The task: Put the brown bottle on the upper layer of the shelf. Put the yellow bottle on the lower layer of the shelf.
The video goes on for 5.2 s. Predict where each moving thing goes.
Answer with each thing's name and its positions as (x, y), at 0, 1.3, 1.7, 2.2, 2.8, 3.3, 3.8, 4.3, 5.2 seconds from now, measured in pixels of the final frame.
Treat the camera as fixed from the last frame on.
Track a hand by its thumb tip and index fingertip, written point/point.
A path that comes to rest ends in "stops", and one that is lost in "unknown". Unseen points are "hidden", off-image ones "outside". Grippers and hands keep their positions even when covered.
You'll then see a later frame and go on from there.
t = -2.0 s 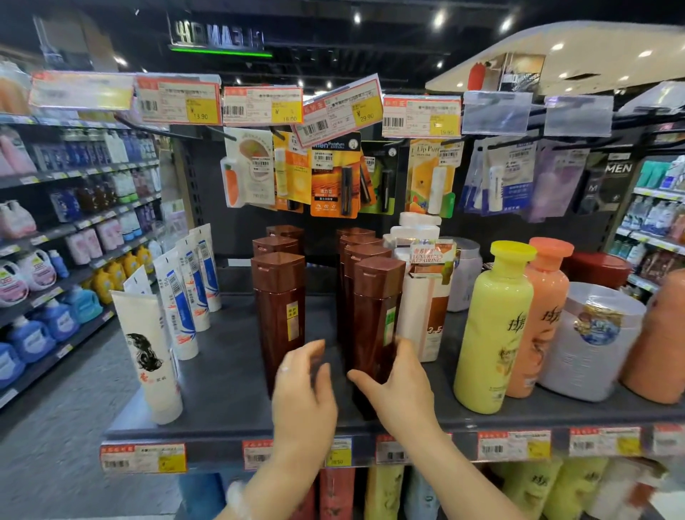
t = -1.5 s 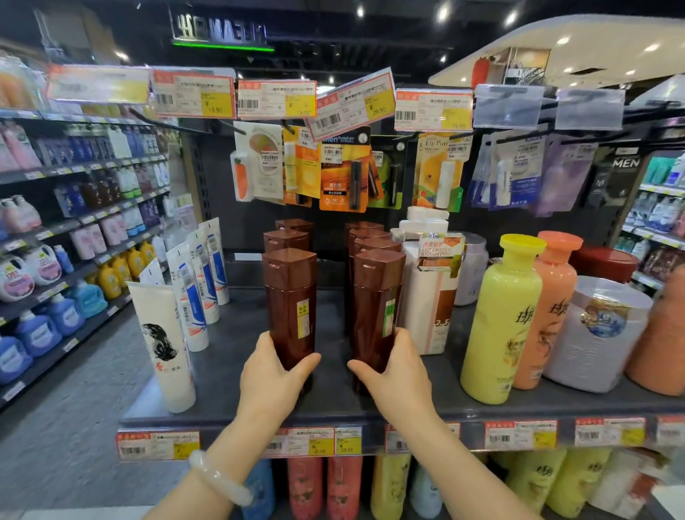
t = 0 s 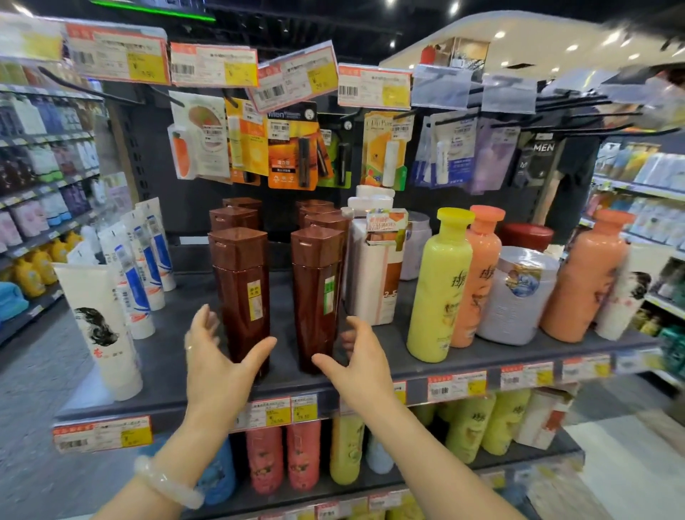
yellow bottle with yellow cap: (440, 285) (555, 291) (541, 470) (455, 447) (430, 415) (426, 419) (432, 421) stops
pale blue bottle: (379, 452) (379, 452) (379, 452) (379, 452) (379, 452) (379, 452) (379, 452) (385, 428) (389, 429)
left hand: (272, 337)/(210, 302) (556, 367)/(508, 319) outside/(520, 503) (456, 485)/(463, 484) (436, 434)/(423, 422) (442, 447)/(420, 425) (448, 453)/(420, 428) (393, 484)/(377, 460) (394, 446)/(390, 431)
right hand: (314, 352)/(344, 311) (519, 337)/(568, 301) (514, 508)/(544, 478) (439, 475)/(466, 458) (445, 442)/(449, 430) (455, 426)/(479, 418) (468, 438)/(484, 434) (377, 445)/(397, 412) (384, 448)/(401, 430)

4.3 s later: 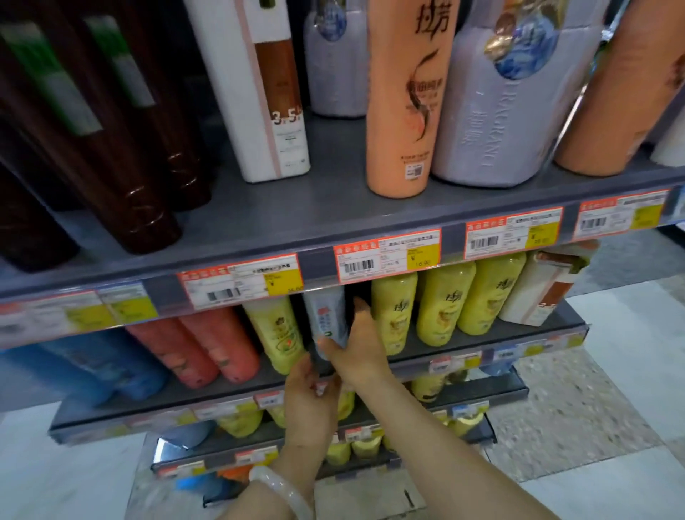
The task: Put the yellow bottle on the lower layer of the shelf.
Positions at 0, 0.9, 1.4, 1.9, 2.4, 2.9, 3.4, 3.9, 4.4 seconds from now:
pale blue bottle: (326, 316) (331, 318) (335, 319) (340, 316) (341, 316) (334, 319) stops
coral red bottle with flower print: (223, 343) (223, 343) (223, 343) (223, 343) (223, 343) (226, 336) (226, 327) (224, 339) (224, 339)
left hand: (334, 375)/(319, 350) (337, 335)/(333, 319) (318, 325)/(331, 318) (301, 354)/(268, 348) (305, 342)/(278, 324) (205, 378)/(175, 365) (207, 371)/(177, 352) (156, 386)/(120, 391) (146, 368)/(112, 368)
right hand: (312, 336)/(345, 297) (326, 338)/(351, 316) (315, 334)/(347, 319) (319, 346)/(350, 328) (322, 349)/(351, 323) (200, 378)/(245, 326) (217, 364)/(239, 329) (199, 407)/(229, 369) (194, 427)/(213, 388)

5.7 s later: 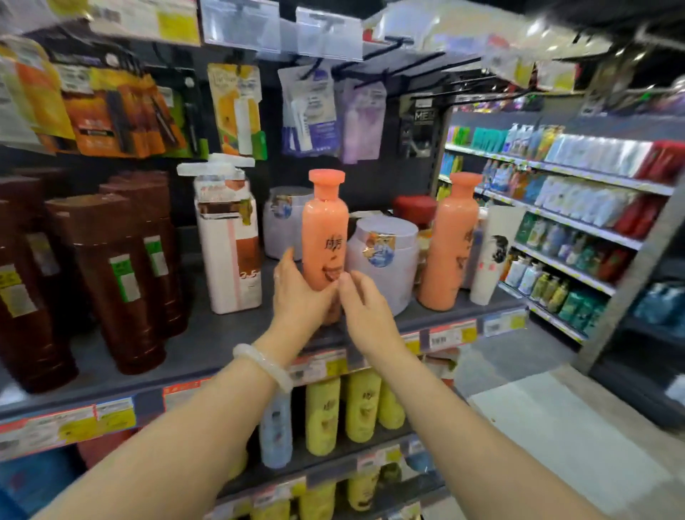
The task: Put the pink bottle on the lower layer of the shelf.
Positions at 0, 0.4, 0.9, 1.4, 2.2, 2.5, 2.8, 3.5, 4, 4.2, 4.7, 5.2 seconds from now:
peach-pink bottle: (324, 241) (295, 243) (373, 377) (443, 469) (446, 418) (448, 409) (456, 381) (444, 372) stops
large white pump bottle: (433, 384) (433, 384) (433, 384) (433, 384) (434, 374) (444, 375) (482, 370) (488, 384) (472, 412) (467, 424) (393, 345) (250, 252)
left hand: (349, 278)/(294, 246) (350, 282)/(310, 264) (425, 425)/(398, 400) (486, 490)/(439, 463) (465, 435)/(436, 421) (462, 424)/(434, 414) (468, 392)/(439, 383) (444, 399)/(429, 387) (522, 448)/(474, 415) (517, 455)/(452, 420) (449, 391)/(382, 353) (282, 290)/(226, 270)
right hand: (337, 274)/(330, 273) (333, 281)/(331, 269) (396, 414)/(402, 396) (454, 452)/(455, 471) (437, 385)/(439, 347) (449, 386)/(449, 355) (488, 390)/(488, 357) (494, 407)/(495, 371) (492, 445)/(479, 399) (508, 465)/(463, 398) (420, 412)/(388, 322) (245, 285)/(258, 234)

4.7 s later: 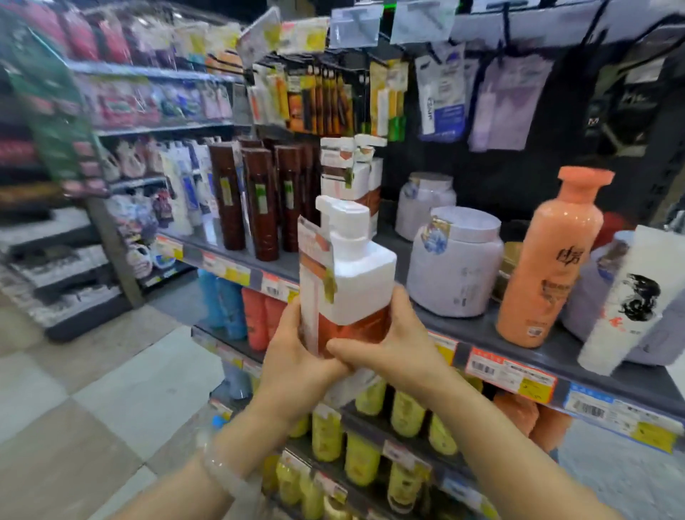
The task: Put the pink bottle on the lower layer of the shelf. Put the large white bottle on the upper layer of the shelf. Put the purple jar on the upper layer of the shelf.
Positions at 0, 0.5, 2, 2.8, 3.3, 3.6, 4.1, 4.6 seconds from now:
large white pump bottle: (348, 295) (327, 204) (323, 213) stops
purple jar: (455, 261) (455, 261) (456, 259) (416, 231) (411, 230) stops
peach-pink bottle: (550, 257) (550, 257) (550, 257) (550, 257) (550, 257) (547, 255) (548, 249) (523, 322)
left hand: (371, 358)/(336, 296) (340, 240)/(315, 214) (456, 287)/(430, 236) (418, 246)/(396, 212) (423, 242)/(394, 214) (526, 318)/(524, 260) (526, 307)/(535, 272) (524, 432)/(529, 374)
right hand: (328, 347)/(361, 279) (304, 220)/(337, 192) (433, 254)/(488, 244) (410, 236)/(445, 223) (414, 233)/(436, 215) (528, 263)/(552, 253) (495, 273)/(547, 259) (478, 367)/(545, 340)

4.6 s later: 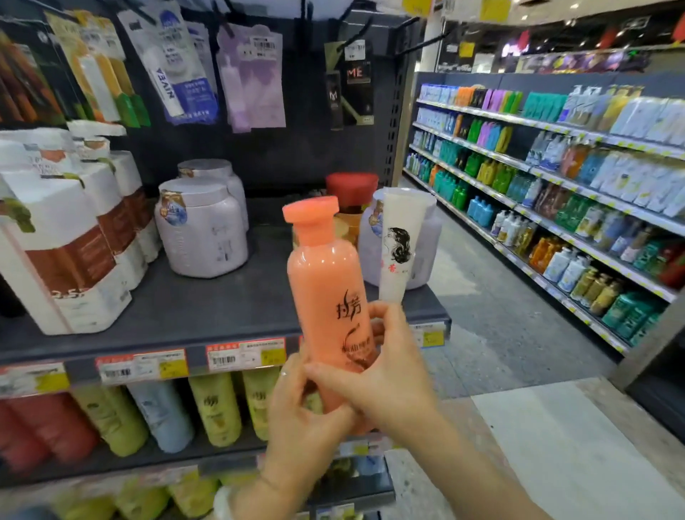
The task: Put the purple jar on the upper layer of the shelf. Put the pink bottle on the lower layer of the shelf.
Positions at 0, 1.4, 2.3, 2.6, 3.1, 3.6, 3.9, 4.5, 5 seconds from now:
peach-pink bottle: (330, 306) (384, 379) (387, 385) stops
white tube with black hair illustration: (399, 244) (399, 244) (406, 242) (390, 233) outside outside outside outside outside
left hand: (359, 407)/(348, 351) (369, 396)/(345, 391) (412, 280)/(396, 250) (389, 273)/(396, 259) outside outside outside outside outside
right hand: (302, 377)/(350, 318) (371, 396)/(388, 365) (397, 273)/(403, 254) (380, 265)/(388, 259) outside outside outside outside outside

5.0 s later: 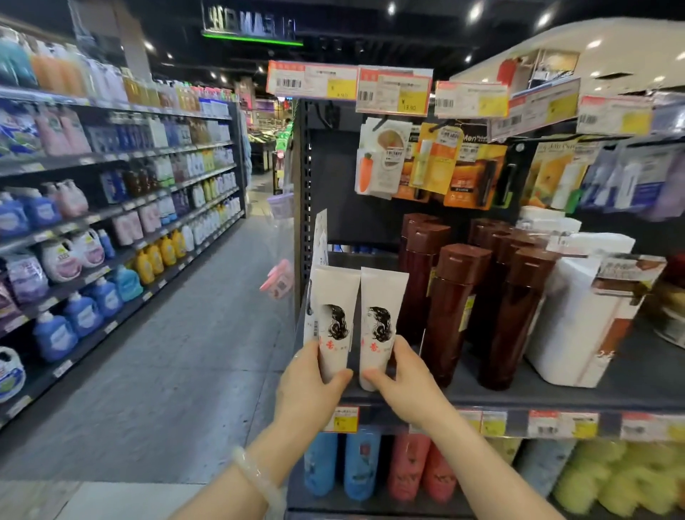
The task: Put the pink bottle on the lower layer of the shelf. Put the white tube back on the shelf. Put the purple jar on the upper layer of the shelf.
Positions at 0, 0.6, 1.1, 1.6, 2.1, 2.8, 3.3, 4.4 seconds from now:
left hand: (350, 366)/(337, 343) (340, 379)/(308, 341) (424, 402)/(424, 360) outside/(682, 443) outside outside outside outside
right hand: (365, 365)/(369, 339) (368, 365)/(373, 337) (426, 379)/(435, 346) outside outside outside outside outside

